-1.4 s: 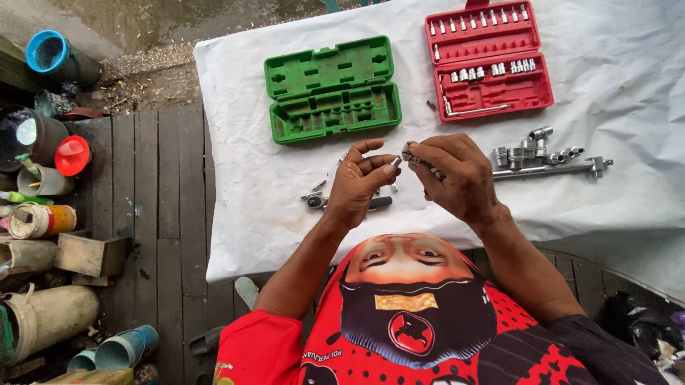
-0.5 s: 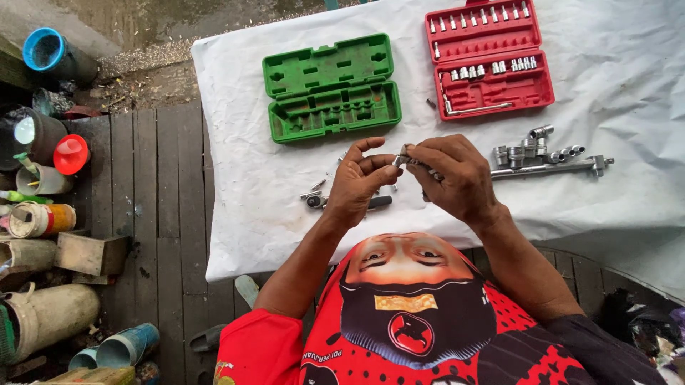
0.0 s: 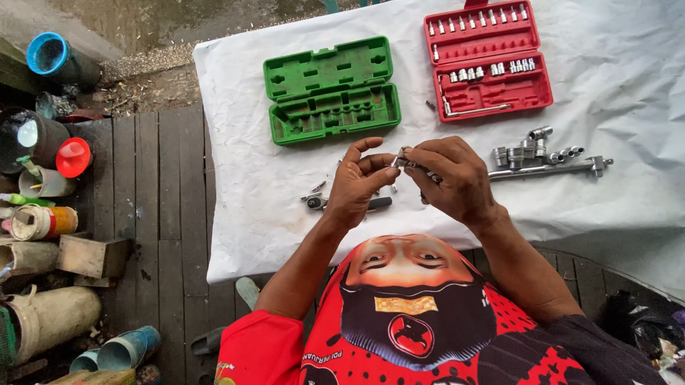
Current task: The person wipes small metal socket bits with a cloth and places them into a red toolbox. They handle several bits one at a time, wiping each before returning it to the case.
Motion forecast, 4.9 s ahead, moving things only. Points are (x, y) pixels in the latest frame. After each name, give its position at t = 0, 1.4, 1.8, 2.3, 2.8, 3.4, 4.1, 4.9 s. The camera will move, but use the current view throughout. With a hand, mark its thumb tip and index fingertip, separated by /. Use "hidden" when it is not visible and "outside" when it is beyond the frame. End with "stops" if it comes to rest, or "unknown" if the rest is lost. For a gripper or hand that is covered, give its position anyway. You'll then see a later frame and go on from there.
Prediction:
left hand: (394, 171)/(380, 140) (396, 171)/(378, 137) (394, 173)/(377, 137) (397, 172)/(383, 142) (393, 168)/(389, 145) (391, 168)/(391, 148) (387, 165)/(391, 154) (396, 174)/(397, 164)

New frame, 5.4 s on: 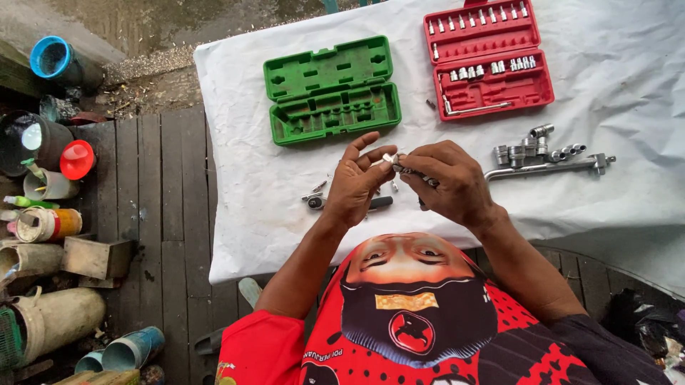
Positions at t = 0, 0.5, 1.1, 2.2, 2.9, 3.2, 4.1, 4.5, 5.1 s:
striped cloth rag: (415, 173) (419, 167) (412, 172) (412, 173) (414, 168) (416, 165) (411, 166) (432, 161) (415, 127)
small chrome socket: (389, 159) (392, 161) (390, 166) (389, 161) (389, 158) (388, 161) (382, 161) (399, 157) (446, 138)
left hand: (387, 163)/(377, 135) (385, 164)/(376, 141) (395, 173)/(372, 139) (379, 157)/(373, 150) (379, 153)/(386, 157) (379, 155)/(387, 158) (378, 164)/(374, 158) (398, 158)/(385, 140) (445, 133)/(425, 116)
right hand: (406, 167)/(402, 161) (412, 163)/(409, 157) (404, 169)/(400, 161) (403, 164)/(399, 157) (408, 161)/(405, 156) (408, 160)/(406, 155) (390, 159)/(391, 144) (413, 155)/(409, 144) (448, 145)/(449, 133)

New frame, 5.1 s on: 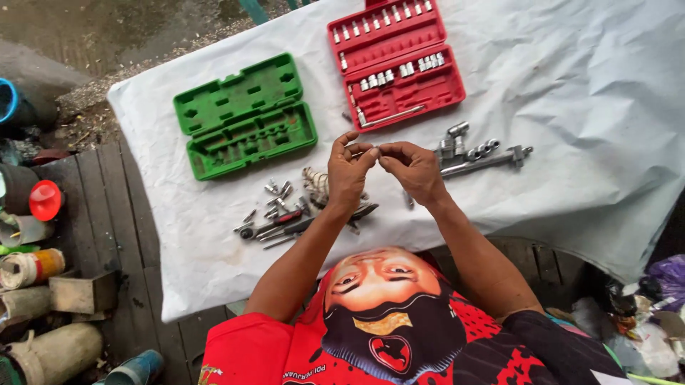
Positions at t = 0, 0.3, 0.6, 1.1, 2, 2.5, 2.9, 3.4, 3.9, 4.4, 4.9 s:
small chrome socket: (378, 154) (395, 124) (394, 106) (388, 97) (384, 96) (383, 101) stops
left hand: (375, 150)/(356, 132) (387, 141)/(372, 122) (386, 132)/(375, 111) (384, 129)/(373, 104) (381, 133)/(362, 104) (379, 136)/(363, 107) (379, 141)/(364, 113) (382, 140)/(369, 111) (380, 140)/(366, 113) (376, 132)/(376, 121) (351, 151)/(356, 140)
right hand: (380, 162)/(380, 149) (396, 142)/(396, 131) (396, 127)/(395, 117) (391, 123)/(389, 114) (389, 123)/(387, 116) (382, 126)/(383, 116) (383, 131)/(383, 124) (385, 129)/(385, 127) (387, 131)/(384, 126) (393, 128)/(388, 117) (374, 157)/(374, 145)

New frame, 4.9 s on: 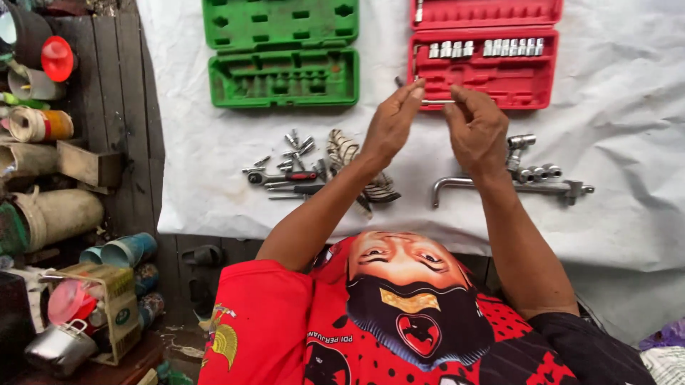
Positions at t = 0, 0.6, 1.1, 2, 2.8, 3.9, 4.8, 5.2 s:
striped cloth rag: (348, 160) (348, 151) (360, 151) (335, 186) (358, 173) (286, 174) (283, 200) (288, 204)
chrome socket bit: hidden hidden hidden hidden (322, 130) (307, 146) (304, 146) (302, 150)
left hand: (421, 93)/(428, 81) (314, 110)/(322, 89) (306, 126)/(313, 105) (323, 125)/(322, 130) (316, 132)/(316, 126) (296, 150)/(307, 136) (298, 154)/(303, 136) (289, 147)/(298, 135)
right hand: (444, 107)/(449, 91) (349, 137)/(358, 108) (371, 146)/(360, 122) (343, 156)/(341, 138) (348, 152)/(349, 127) (309, 160)/(291, 145) (301, 171)/(288, 159) (304, 167)/(294, 156)

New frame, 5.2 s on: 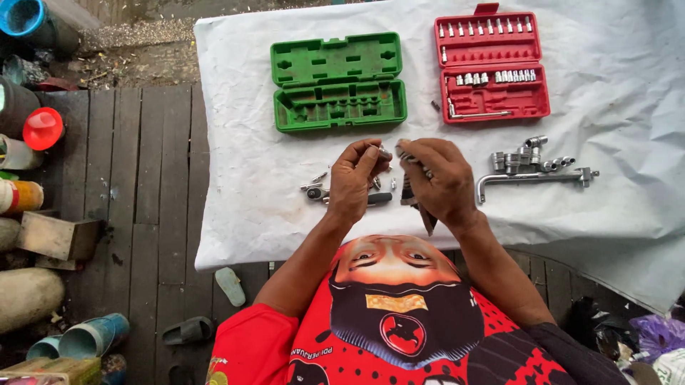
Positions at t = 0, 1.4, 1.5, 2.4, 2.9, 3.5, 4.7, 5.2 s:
chrome socket bit: (383, 153) (391, 155) (394, 157) (388, 149) (393, 153) (392, 152) (395, 157) (396, 162)
left hand: (374, 149)/(379, 142) (384, 156)/(383, 155) (390, 162)/(385, 156) (384, 157)/(389, 144) (388, 160)/(392, 148) (387, 158)/(394, 146) (392, 164)/(394, 149) (393, 170)/(395, 154)

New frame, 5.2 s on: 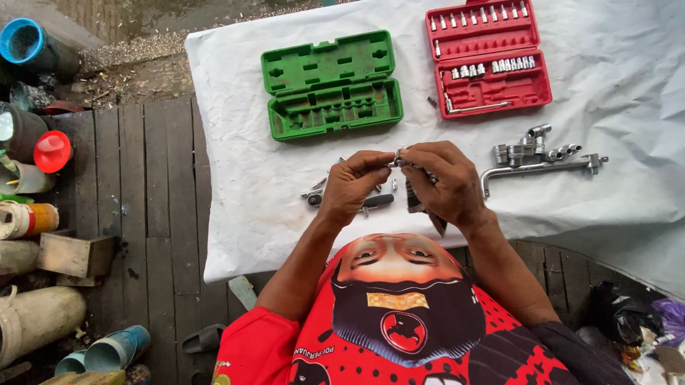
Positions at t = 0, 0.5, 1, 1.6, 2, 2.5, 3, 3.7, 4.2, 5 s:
left hand: (390, 172)/(391, 155) (383, 162)/(377, 137) (381, 162)/(369, 133) (375, 157)/(355, 128) (373, 155)/(359, 128) (378, 157)/(374, 142) (381, 162)/(381, 148) stops
right hand: (406, 163)/(403, 153) (408, 164)/(408, 151) (405, 168)/(402, 151) (402, 168)/(396, 159) (399, 172)/(393, 163) (398, 171)/(388, 164) (400, 169)/(389, 162) (410, 162)/(402, 154) (411, 162)/(404, 152) (404, 168)/(395, 162)

